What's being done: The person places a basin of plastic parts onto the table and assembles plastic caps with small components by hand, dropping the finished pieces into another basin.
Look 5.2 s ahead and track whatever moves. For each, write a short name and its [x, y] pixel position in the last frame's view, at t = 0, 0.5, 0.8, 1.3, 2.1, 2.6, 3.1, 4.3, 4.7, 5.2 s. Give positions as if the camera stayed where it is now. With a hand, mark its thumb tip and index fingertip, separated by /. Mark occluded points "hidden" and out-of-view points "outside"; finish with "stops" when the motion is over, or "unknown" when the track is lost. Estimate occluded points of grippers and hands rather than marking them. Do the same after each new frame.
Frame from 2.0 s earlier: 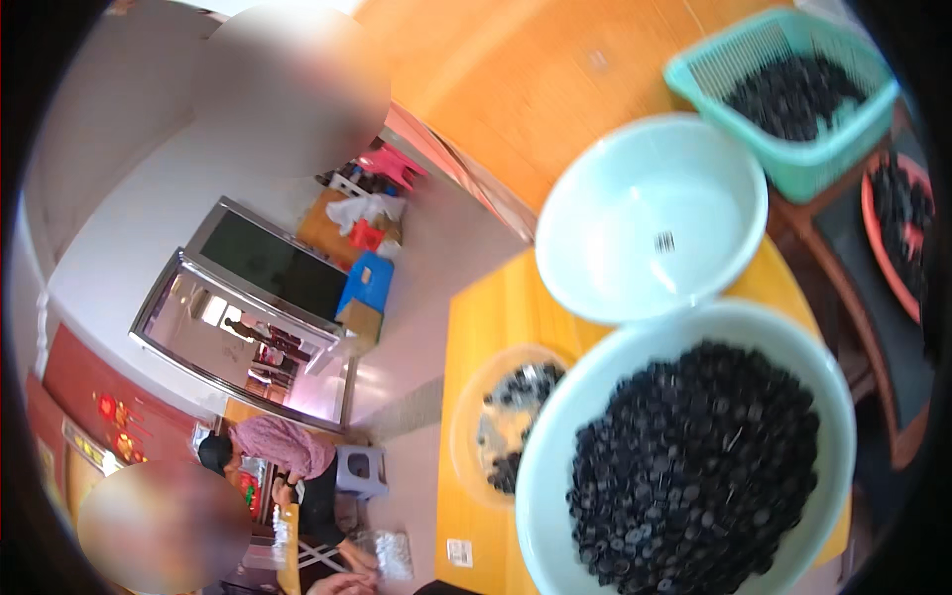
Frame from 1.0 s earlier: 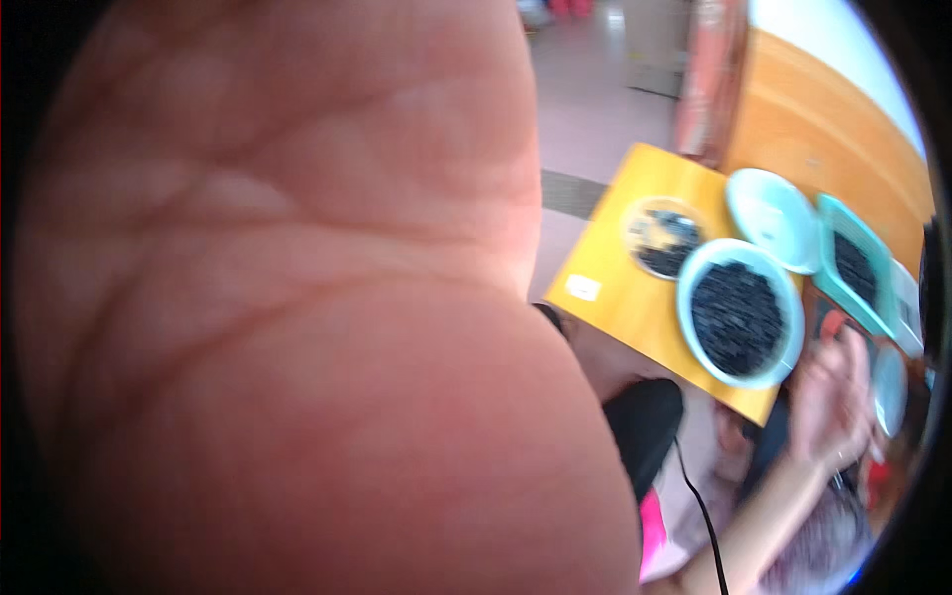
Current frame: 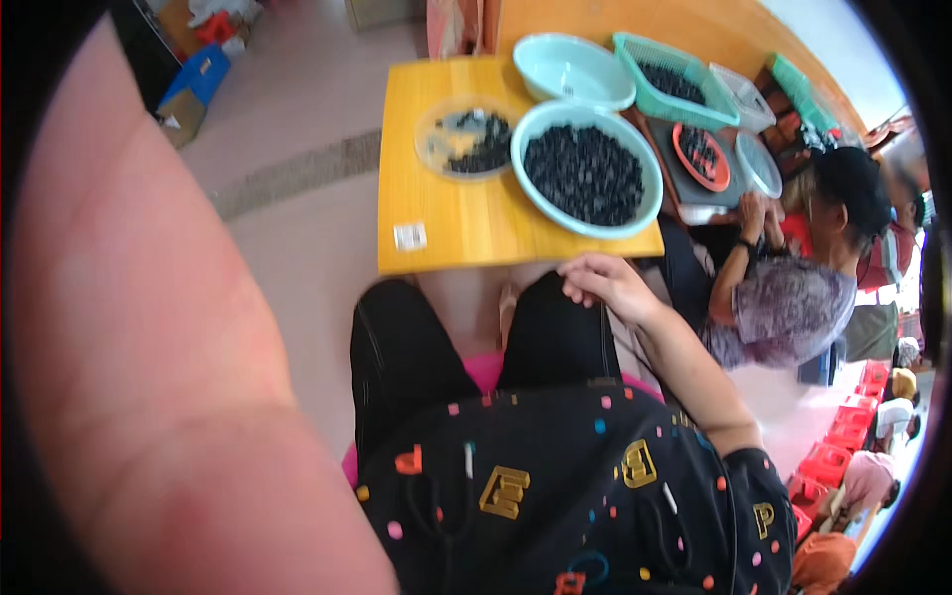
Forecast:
light blue basin full of black caps: [586, 170] [586, 170] [586, 170] [586, 170] [586, 170] [683, 178] [692, 189] [723, 50] stops
empty light blue basin: [573, 73] [573, 73] [573, 73] [573, 73] [573, 73] [573, 73] [573, 73] [573, 73] [649, 50] [714, 128]
clear round plastic tray of small parts: [467, 138] [467, 138] [467, 138] [467, 138] [472, 201] [509, 232] [513, 237] [542, 144] [594, 145] [619, 116]
left hand: [205, 518]/[108, 138] [402, 220]/[370, 220] [417, 222]/[401, 244] [421, 229]/[401, 245] [458, 236]/[448, 236] [457, 249]/[450, 237] [466, 228]/[449, 214] [498, 138]/[494, 138] [550, 127]/[542, 128] [582, 93]/[571, 97]
right hand: [577, 276]/[566, 275] [656, 254]/[643, 246] [688, 219]/[672, 223] [708, 232]/[698, 231] [741, 241]/[751, 207] [728, 248]/[729, 236] [751, 277]/[753, 268] [698, 73]/[698, 56] [696, 72]/[694, 65] [775, 173]/[775, 164]

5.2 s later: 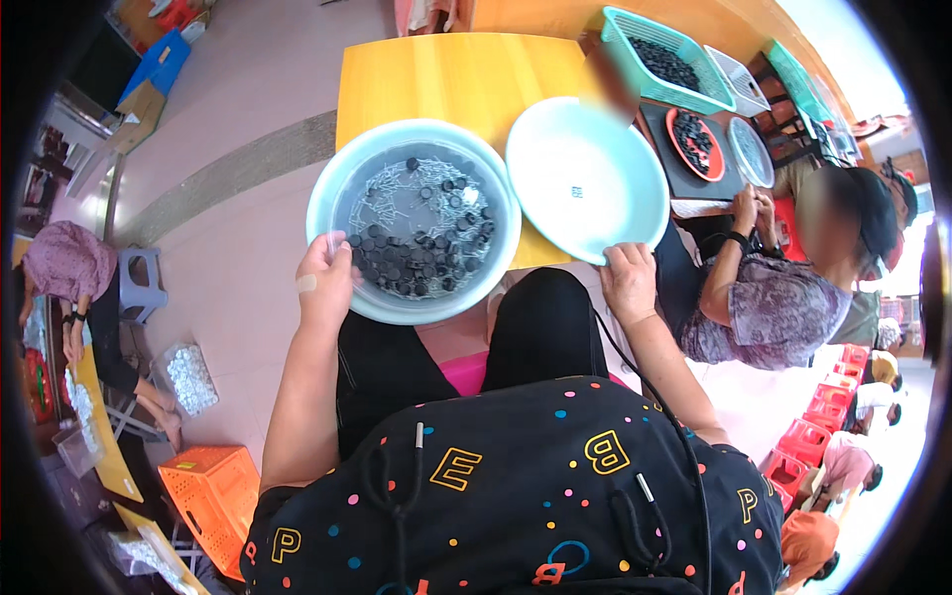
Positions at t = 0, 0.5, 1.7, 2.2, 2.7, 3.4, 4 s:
empty light blue basin: [586, 181] [573, 164] [547, 86] stops
clear round plastic tray of small parts: [418, 223] [416, 200] [433, 242] [430, 238] [331, 186] [321, 147] [385, 168]
left hand: [348, 243]/[350, 236] [423, 246]/[418, 219] [419, 275]/[417, 263] [355, 225]/[338, 218] [251, 215]/[263, 215] [246, 185]/[256, 190] [312, 184]/[324, 188]
right hand: [613, 262]/[613, 253] [559, 261]/[558, 247] [495, 322]/[487, 299] [506, 194]/[503, 177] [462, 232]/[458, 188] [466, 149]/[462, 136] [472, 84]/[481, 94]

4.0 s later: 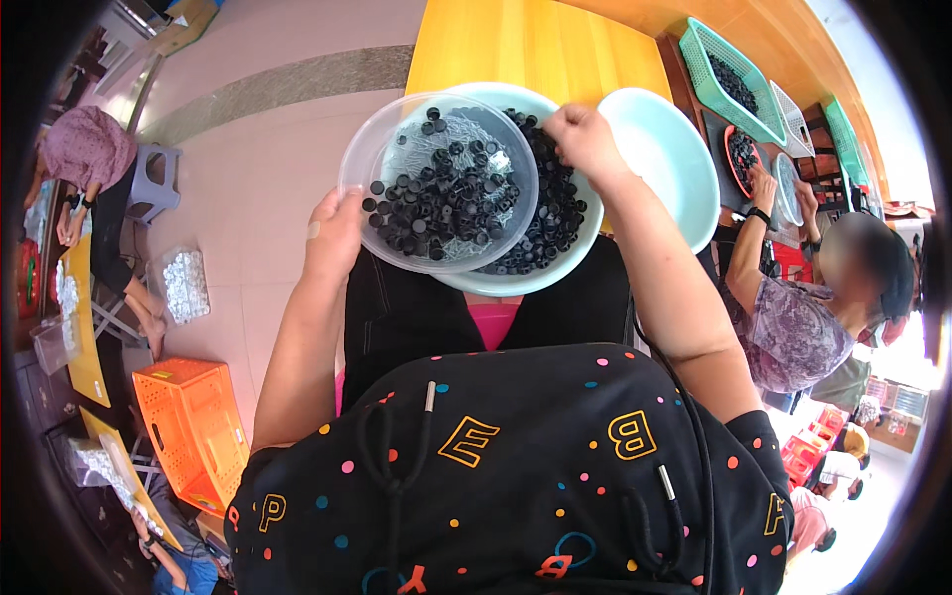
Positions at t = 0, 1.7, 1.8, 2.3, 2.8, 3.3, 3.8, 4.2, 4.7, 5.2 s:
clear round plastic tray of small parts: [439, 183] [448, 156] stops
small black plastic cap: hidden hidden hidden hidden [482, 172] [477, 173] [516, 168] [487, 180] [487, 182] [494, 172]
left hand: [361, 185]/[371, 187] [449, 188]/[450, 169] [460, 202]/[460, 181] [453, 198]/[450, 177] [481, 180]/[478, 165] [472, 172]/[476, 175] [478, 204]/[474, 191] [468, 177]/[471, 170] [476, 177]/[487, 174] [469, 164]/[484, 159]
right hand: [544, 117]/[549, 127] [515, 193]/[516, 184] [509, 199]/[507, 187] [495, 175]/[493, 162] [492, 180]/[493, 165] [488, 185]/[485, 162] [519, 172]/[516, 162] [492, 187]/[494, 174] [494, 186]/[494, 172] [499, 180]/[502, 164]

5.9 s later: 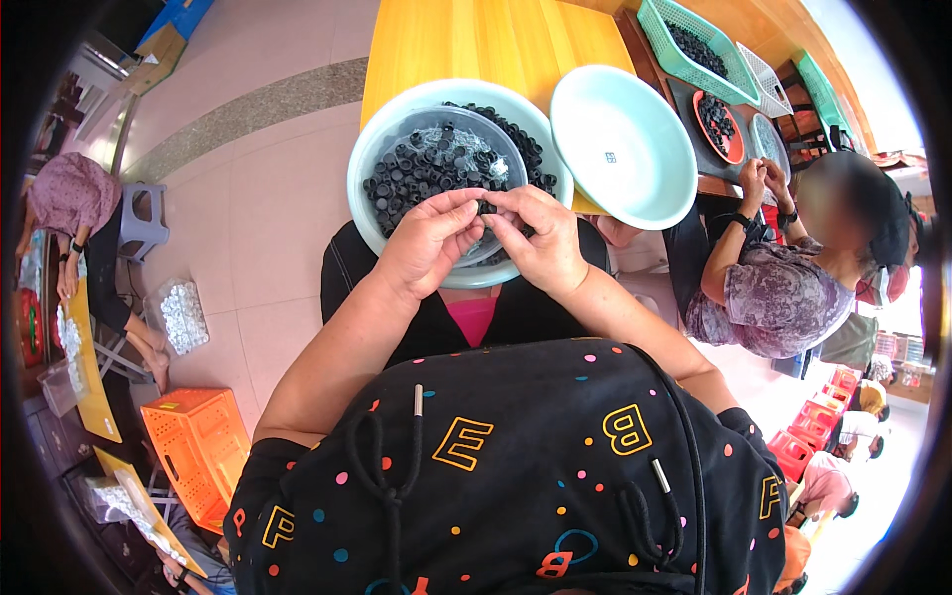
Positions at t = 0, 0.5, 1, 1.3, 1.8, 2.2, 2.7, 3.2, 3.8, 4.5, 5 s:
small black plastic cap: [486, 207] [481, 208] [477, 211] [475, 211] [476, 207] [476, 209] stops
left hand: [473, 199]/[486, 190] [469, 203]/[479, 191] [466, 207]/[478, 193] [464, 206]/[477, 191] [471, 212]/[482, 190] [474, 218]/[483, 195] [463, 202]/[484, 195] [458, 204]/[477, 192] [459, 206]/[477, 190] [454, 211]/[466, 204] [454, 208]/[465, 200]
right hand: [497, 215]/[494, 195] [492, 217]/[497, 200] [488, 221]/[491, 205] [489, 219]/[490, 207] [487, 217]/[491, 213] [486, 219]/[491, 218] [486, 222]/[489, 211] [483, 221]/[489, 208] [483, 220]/[489, 207] [474, 229]/[469, 194] [479, 222]/[483, 198]

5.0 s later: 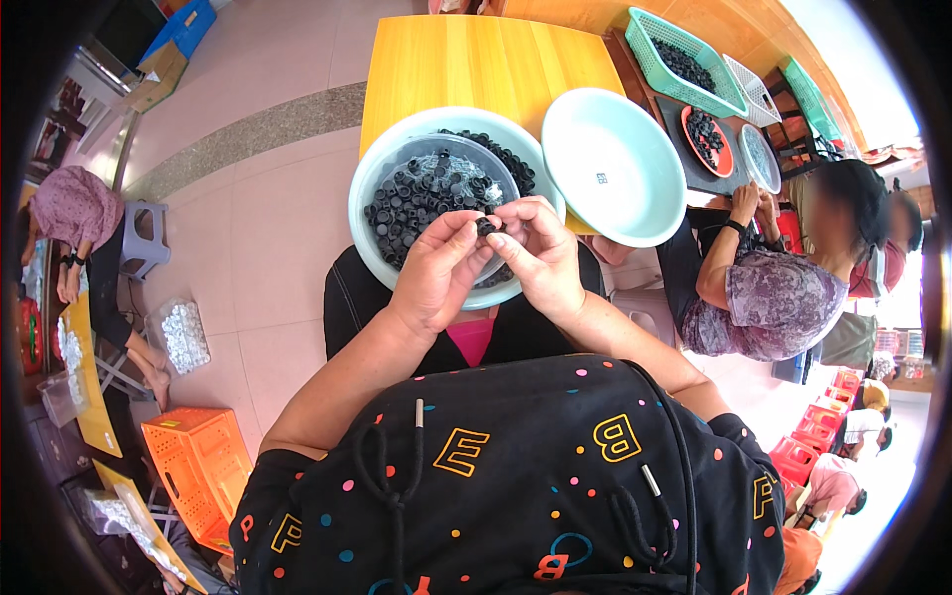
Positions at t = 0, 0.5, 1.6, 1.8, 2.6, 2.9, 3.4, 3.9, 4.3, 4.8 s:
right hand: [495, 236]/[498, 212] [500, 231]/[504, 220] [488, 241]/[485, 212] [488, 239]/[484, 211] [484, 239]/[480, 219] [483, 236]/[478, 222] [483, 233]/[477, 229] [479, 239]/[475, 234] [480, 241]/[476, 232] [487, 243]/[487, 221]

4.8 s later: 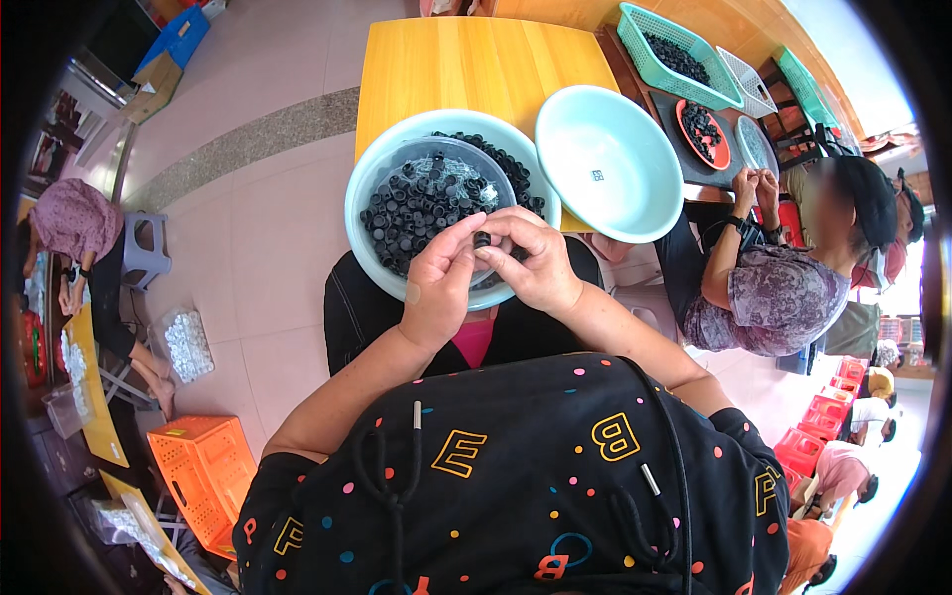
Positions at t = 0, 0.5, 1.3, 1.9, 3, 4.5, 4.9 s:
small black plastic cap: [482, 239] [490, 237] [535, 192] [563, 177] hidden [602, 143] [602, 143]
left hand: [475, 241]/[487, 213] [470, 238]/[484, 209] [474, 241]/[481, 211] [464, 249]/[462, 230] [443, 219]/[432, 214] [437, 215]/[429, 197] [450, 273]/[435, 269]
right hand: [488, 251]/[487, 228] [496, 248]/[497, 225] [554, 184]/[531, 185] [582, 172]/[569, 163] [499, 223]/[497, 224] [501, 222]/[484, 216] [496, 223]/[485, 213]

